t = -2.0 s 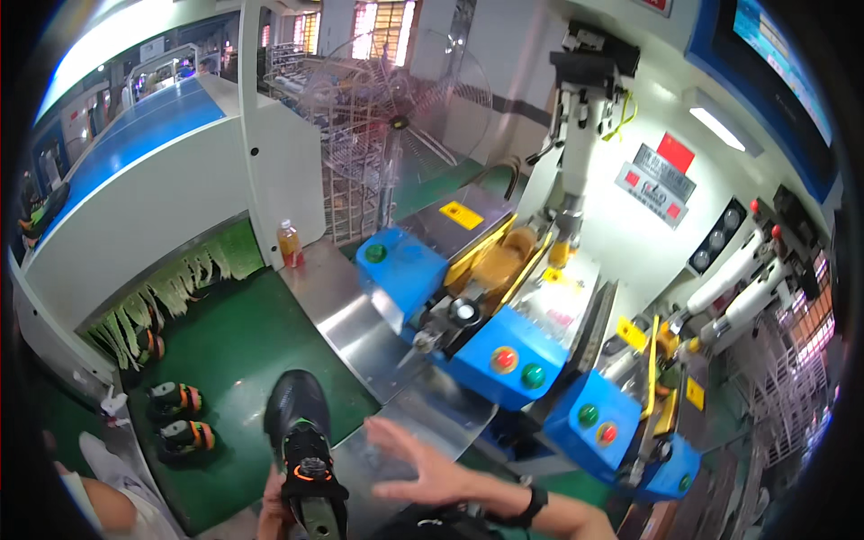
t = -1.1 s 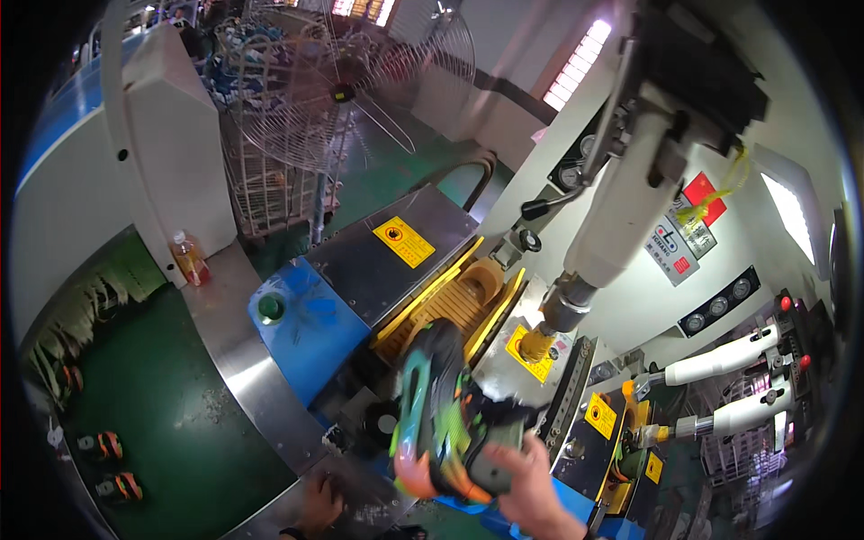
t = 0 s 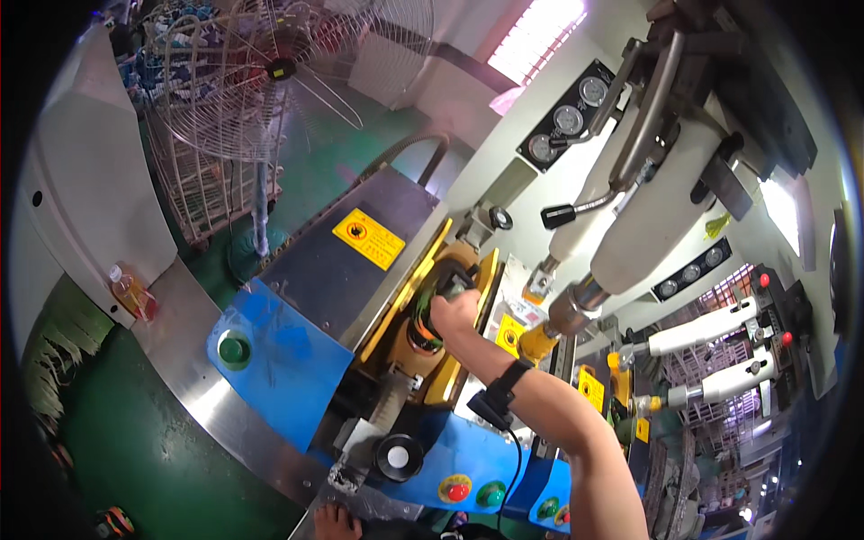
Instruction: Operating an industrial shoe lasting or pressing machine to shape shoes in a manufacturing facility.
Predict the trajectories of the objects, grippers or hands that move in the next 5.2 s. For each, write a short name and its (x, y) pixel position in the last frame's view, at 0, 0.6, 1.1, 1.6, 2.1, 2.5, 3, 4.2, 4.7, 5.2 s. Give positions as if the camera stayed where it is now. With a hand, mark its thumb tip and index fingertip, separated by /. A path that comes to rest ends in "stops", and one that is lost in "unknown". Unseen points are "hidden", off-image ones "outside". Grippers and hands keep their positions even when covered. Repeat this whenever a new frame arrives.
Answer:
black sneaker with green and orange trim: hidden hidden hidden hidden hidden outside outside outside outside (616, 509)
left hand: (355, 520)/(343, 505) (348, 517)/(339, 507) (372, 538)/(366, 532) outside outside outside unknown
right hand: (440, 298)/(460, 293) (439, 382)/(453, 352) outside/(472, 515) outside unknown

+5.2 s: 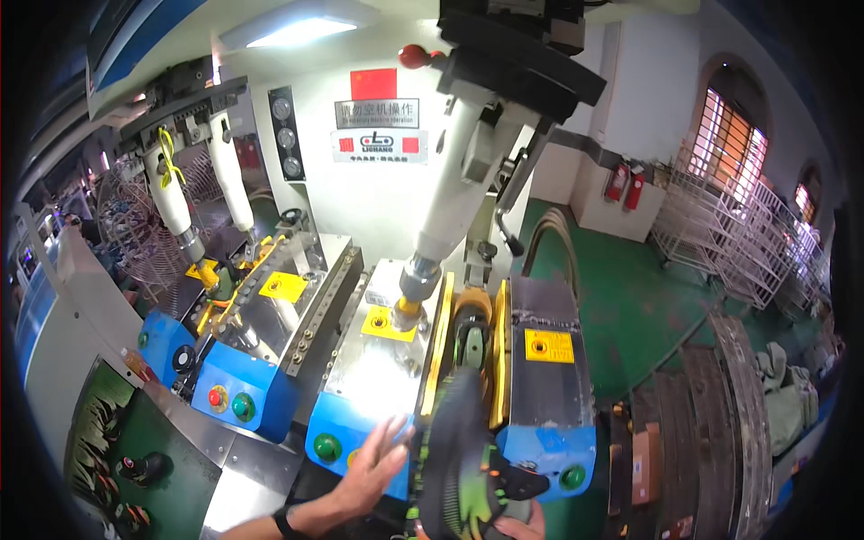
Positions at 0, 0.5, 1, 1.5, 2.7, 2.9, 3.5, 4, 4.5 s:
black sneaker with green and orange trim: (462, 466) (559, 450) (495, 381) (472, 345) (414, 380) stops
black sneaker with green and orange trim: (470, 340) (469, 345) (342, 445) (269, 520) (257, 523) (242, 539) (228, 526) stops
black sneaker with green and orange trim: (143, 468) (143, 468) (143, 468) (143, 468) (143, 468) (143, 468) (143, 468) (144, 471) (126, 520)
left hand: (407, 453)/(393, 412) (481, 345)/(472, 328) (309, 479)/(314, 429) (275, 530)/(265, 508) (233, 531)/(233, 515) outside outside outside (140, 529)/(155, 520)
right hand: (496, 525)/(500, 490) (572, 511)/(590, 482) (537, 385)/(528, 377) (483, 341)/(491, 331) (288, 443)/(290, 415) (262, 530)/(259, 518) (173, 494)/(172, 480) (157, 481)/(157, 465) (139, 507)/(113, 490)

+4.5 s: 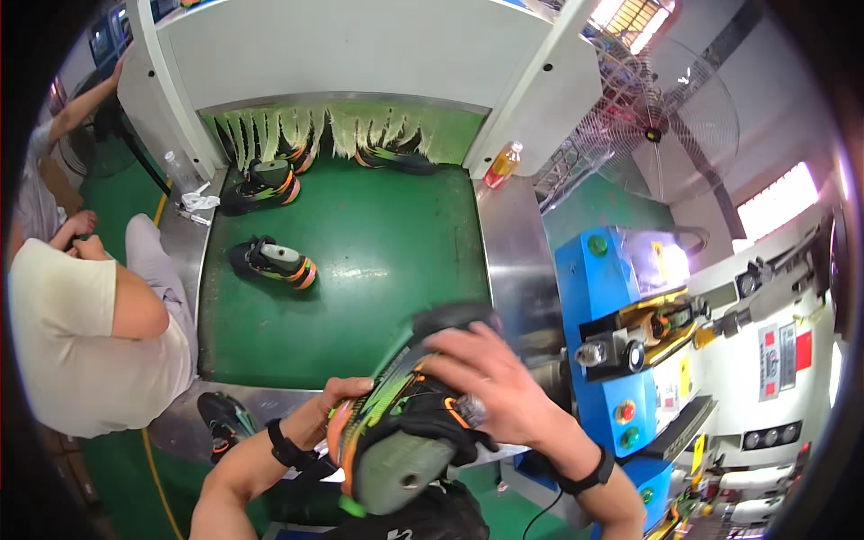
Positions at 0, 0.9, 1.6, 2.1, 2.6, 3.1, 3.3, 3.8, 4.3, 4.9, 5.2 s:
black sneaker with green and orange trim: (672, 321) (672, 321) (672, 321) (672, 321) (693, 306) (539, 246) (495, 285) (510, 322) (554, 346) (470, 464) (393, 437)
black sneaker with green and orange trim: (405, 412) (606, 516) (592, 512) (654, 453) (669, 404) (671, 323) (668, 321) (663, 320) (680, 327) stops
left hand: (367, 387)/(406, 391) (621, 478)/(625, 442) (603, 445)/(606, 432) (662, 351)/(659, 314) (678, 302)/(683, 295) (493, 269)/(491, 269) (456, 306)/(458, 297) (482, 344)/(479, 336) (512, 375)/(519, 348) (444, 504)/(429, 468) (394, 464)/(371, 436)
right hand: (467, 419)/(451, 367) outside/(592, 519) outside/(572, 522) (631, 510)/(635, 491) (663, 454)/(663, 445) (680, 327)/(678, 328) (679, 321)/(678, 327) (663, 319)/(673, 326) (650, 380)/(678, 365) (534, 495)/(543, 472) (496, 473)/(510, 441)

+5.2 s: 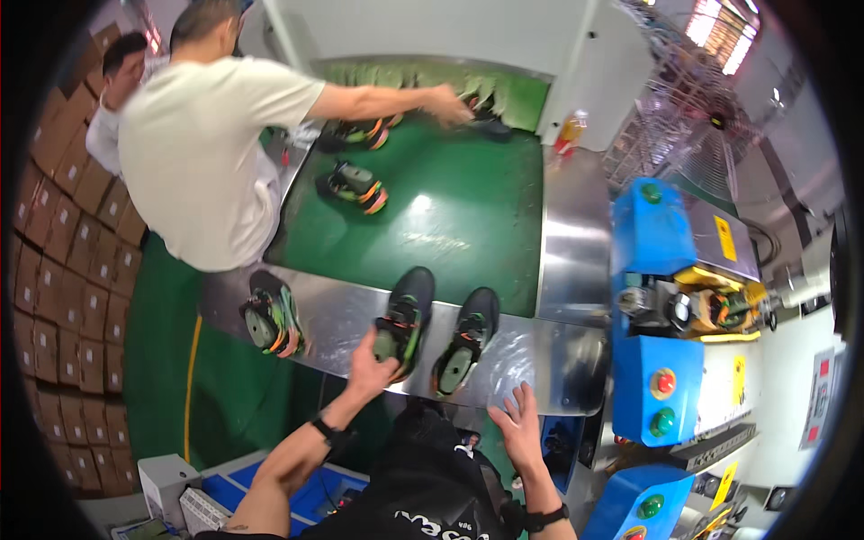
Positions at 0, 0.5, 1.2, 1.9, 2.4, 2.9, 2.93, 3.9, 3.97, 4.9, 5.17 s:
black sneaker with green and orange trim: (402, 324) (404, 319) (218, 515) outside hidden hidden hidden hidden hidden hidden hidden
black sneaker with green and orange trim: (466, 343) (442, 339) (203, 448) outside (160, 525) hidden hidden hidden hidden hidden hidden
black sneaker with green and orange trim: (352, 188) (352, 188) (352, 188) (352, 188) (352, 188) (352, 188) (352, 188) (509, 326) (538, 389) outside outside
left hand: (395, 359)/(385, 324) (412, 364)/(402, 321) outside/(237, 526) outside (271, 401)/(254, 381) (339, 281)/(334, 271) (339, 282)/(336, 274) (481, 315)/(505, 316) (519, 365)/(540, 352) outside/(701, 533) outside
right hand: (494, 407)/(524, 385) (463, 365)/(473, 336) (255, 420)/(229, 389) (197, 539)/(177, 532) (352, 368)/(353, 357) (360, 219)/(386, 195) (353, 214)/(377, 188) (488, 419)/(531, 388) (517, 459)/(553, 426) outside outside

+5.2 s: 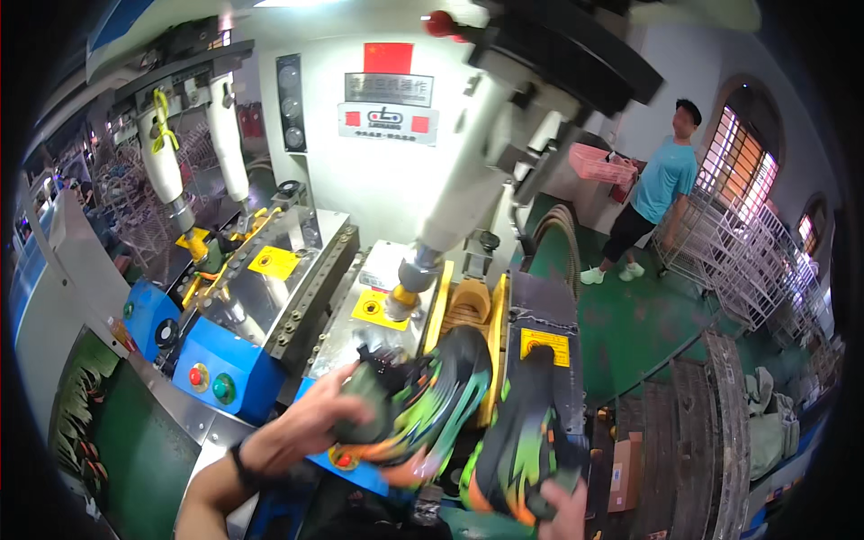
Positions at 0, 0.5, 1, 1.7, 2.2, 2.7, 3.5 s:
black sneaker with green and orange trim: (419, 405) (234, 492) (249, 494) (181, 499) hidden hidden hidden
black sneaker with green and orange trim: (524, 439) (464, 347) (461, 348) (414, 371) (414, 371) (414, 371) hidden
left hand: (368, 418)/(381, 373) (214, 539)/(211, 517) (229, 530)/(226, 517) (217, 539)/(205, 515) outside unknown
right hand: (545, 489)/(552, 469) (468, 349)/(484, 341) (467, 347)/(485, 331) (258, 485)/(252, 459) (278, 531)/(274, 518) (205, 538)/(207, 530) (226, 536)/(231, 529)

